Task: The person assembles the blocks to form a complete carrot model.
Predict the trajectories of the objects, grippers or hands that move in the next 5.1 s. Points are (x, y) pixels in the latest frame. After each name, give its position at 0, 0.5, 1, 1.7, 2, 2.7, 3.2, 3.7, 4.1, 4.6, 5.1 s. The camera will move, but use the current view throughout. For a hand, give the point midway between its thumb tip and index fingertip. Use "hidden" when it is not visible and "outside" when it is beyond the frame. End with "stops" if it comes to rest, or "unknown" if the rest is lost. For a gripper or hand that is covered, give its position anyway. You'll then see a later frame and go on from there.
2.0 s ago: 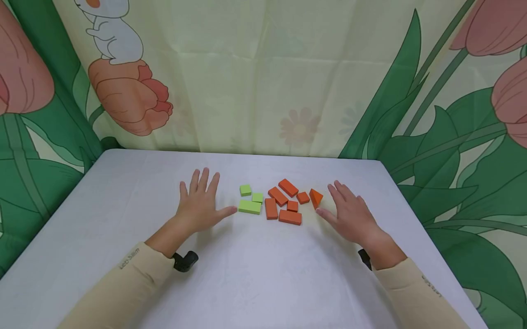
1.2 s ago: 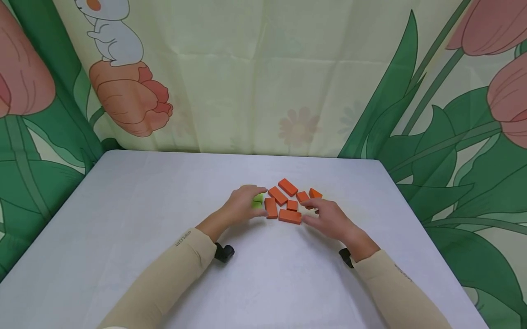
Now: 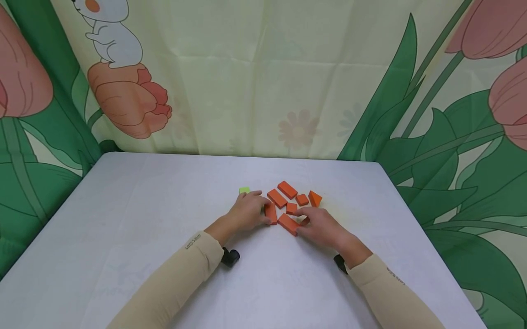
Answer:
orange rectangular block: (271, 213) (271, 223) (268, 232) (260, 240) (257, 242) stops
orange rectangular block: (288, 224) (287, 226) (286, 227) (283, 238) (276, 242) (271, 244) stops
left hand: (273, 215) (273, 225) (270, 233) (262, 242) (259, 245) stops
right hand: (297, 224) (294, 227) (290, 227) (286, 238) (279, 242) (274, 245) (272, 245) (280, 222) (285, 211) (277, 205) (278, 204)

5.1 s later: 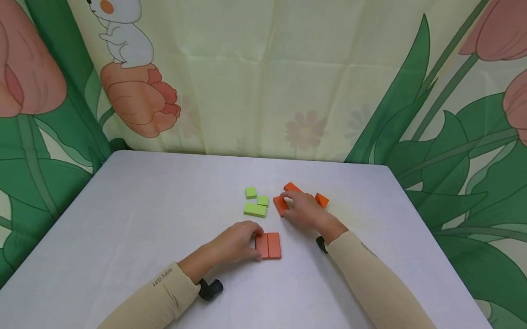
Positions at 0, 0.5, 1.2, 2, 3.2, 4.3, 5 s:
orange rectangular block: (262, 246) (262, 247) (262, 246) (267, 246) (275, 246) stops
orange rectangular block: (274, 246) (274, 246) (274, 246) (280, 245) (286, 246) stops
orange rectangular block: (281, 206) (282, 207) (289, 224) (297, 241) (299, 245) stops
left hand: (265, 248) (265, 249) (266, 248) (271, 249) (278, 249) (278, 249) (274, 242)
right hand: (284, 205) (282, 205) (290, 224) (298, 241) (299, 247) stops

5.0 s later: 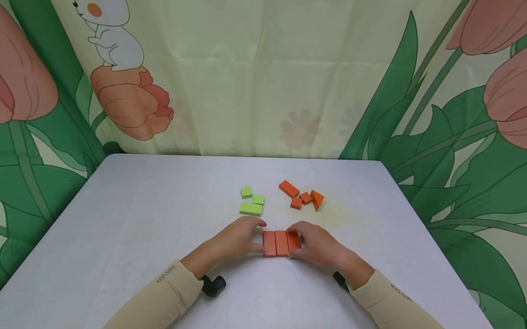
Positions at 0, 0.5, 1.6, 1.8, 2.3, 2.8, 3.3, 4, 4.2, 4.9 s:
green rectangular block: (251, 209) (251, 209) (251, 209) (252, 209) (265, 219) (277, 222) stops
left hand: (269, 240) (268, 244) (245, 208) (246, 209) (259, 221) (272, 224) (274, 226) (275, 226) (275, 227) (275, 239)

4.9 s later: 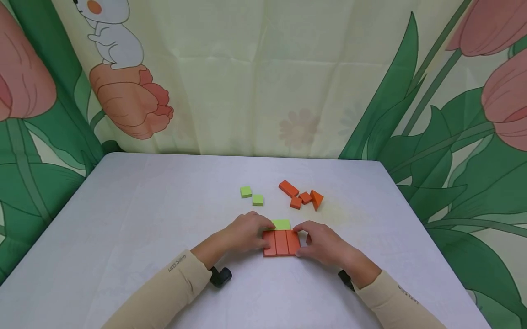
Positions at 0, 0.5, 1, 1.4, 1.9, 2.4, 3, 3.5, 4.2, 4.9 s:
green square block: (258, 199) (258, 199) (258, 199) (258, 199) (258, 199) (258, 199) (258, 199) (258, 199) (263, 213) (264, 216)
left hand: (275, 238) (274, 238) (274, 239) (274, 239) (274, 239) (275, 239) (266, 213) (261, 202) (266, 214) (266, 217)
right hand: (297, 243) (298, 240) (297, 242) (301, 228) (294, 218) (291, 233) stops

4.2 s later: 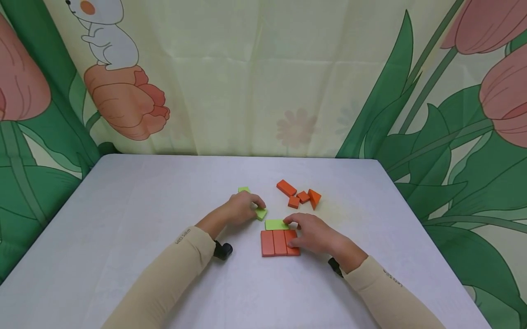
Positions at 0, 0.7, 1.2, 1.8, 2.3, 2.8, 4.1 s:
green square block: (244, 189) (244, 189) (244, 189) (245, 192) (265, 198) (279, 207) (282, 209)
left hand: (263, 213) (264, 217) (255, 198) (245, 192) (264, 199) (279, 207) (274, 219)
right hand: (288, 235) (287, 235) (288, 234) (287, 235) (287, 234) (288, 234) (291, 216)

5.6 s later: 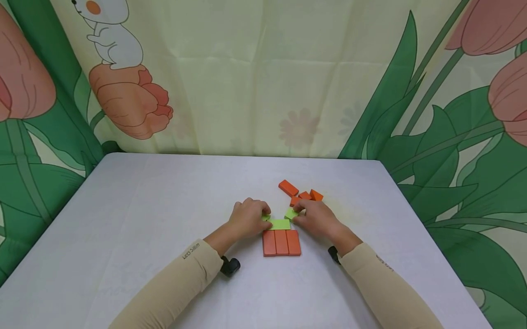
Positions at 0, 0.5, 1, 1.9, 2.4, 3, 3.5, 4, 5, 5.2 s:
orange square block: (295, 200) (295, 200) (296, 203) (304, 211) (304, 213) (309, 225) (289, 251) (280, 262) stops
right hand: (296, 217) (295, 217) (300, 211) (310, 213) (309, 215) (315, 227) (295, 254) (286, 262) (282, 262) (282, 258)

